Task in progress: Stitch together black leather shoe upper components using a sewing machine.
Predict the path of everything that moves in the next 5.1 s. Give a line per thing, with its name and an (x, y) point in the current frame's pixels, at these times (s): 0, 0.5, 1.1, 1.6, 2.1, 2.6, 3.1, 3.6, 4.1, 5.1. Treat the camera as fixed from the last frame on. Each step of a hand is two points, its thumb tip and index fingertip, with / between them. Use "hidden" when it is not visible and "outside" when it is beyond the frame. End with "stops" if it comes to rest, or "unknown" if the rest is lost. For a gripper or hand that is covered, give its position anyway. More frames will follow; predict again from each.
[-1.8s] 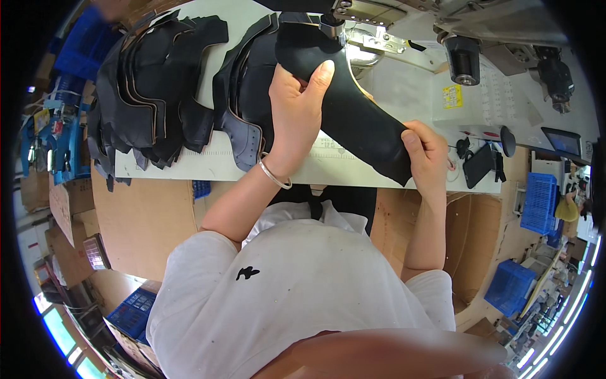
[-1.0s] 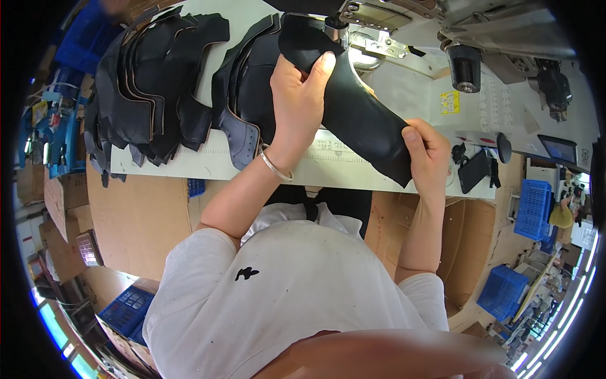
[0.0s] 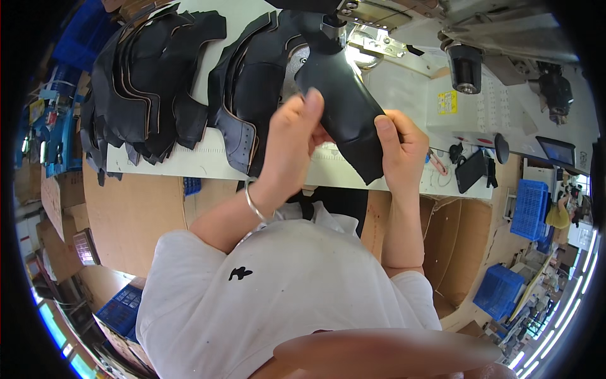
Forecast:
black leather shoe upper: (339, 93) (327, 86) (325, 86) (327, 89) (326, 85) (334, 90) (335, 87) (329, 80) (328, 71) (317, 59)
hinged metal sewing guide: (378, 43) (378, 43) (378, 43) (376, 44) (395, 5) (402, 3) (402, 3) (402, 3) hidden hidden
left hand: (318, 91)/(327, 95) (342, 129)/(302, 80) (332, 115)/(291, 59) (328, 109)/(303, 62) (322, 109)/(308, 64) (332, 105)/(315, 63) (332, 86)/(315, 49) (325, 59)/(318, 35) (320, 44)/(320, 37) (319, 14)/(322, 19)
right hand: (372, 115)/(370, 121) (353, 108)/(352, 116) (360, 90)/(355, 103) (393, 52)/(380, 59) (409, 59)/(398, 50) (357, 141)/(361, 144) (351, 132)/(355, 133) (336, 115)/(343, 124) (342, 95)/(346, 108) (332, 68)/(342, 85)

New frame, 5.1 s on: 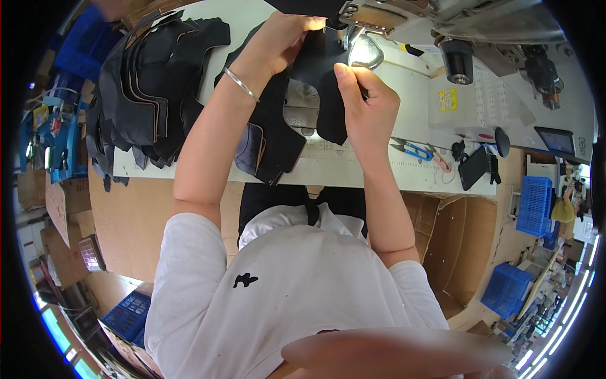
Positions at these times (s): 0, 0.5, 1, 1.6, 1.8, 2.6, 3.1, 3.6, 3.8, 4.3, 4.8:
black leather shoe upper: (320, 62) (318, 59) (339, 75) (341, 72) (337, 71) (324, 67) (317, 58) (315, 50) stops
left hand: (320, 18)/(322, 23) (310, 17)/(312, 32) (349, 87)/(350, 99) (344, 82)/(349, 97) (341, 79)/(344, 94) (330, 60)/(331, 56) (327, 47)/(328, 39) (328, 37)/(325, 33) (325, 32)/(321, 36) (320, 31)/(321, 35) (321, 39)/(315, 41)
right hand: (334, 70)/(345, 86) (335, 72)/(348, 89) (397, 70)/(411, 56) (389, 132)/(387, 117) (388, 151)/(385, 138) unknown

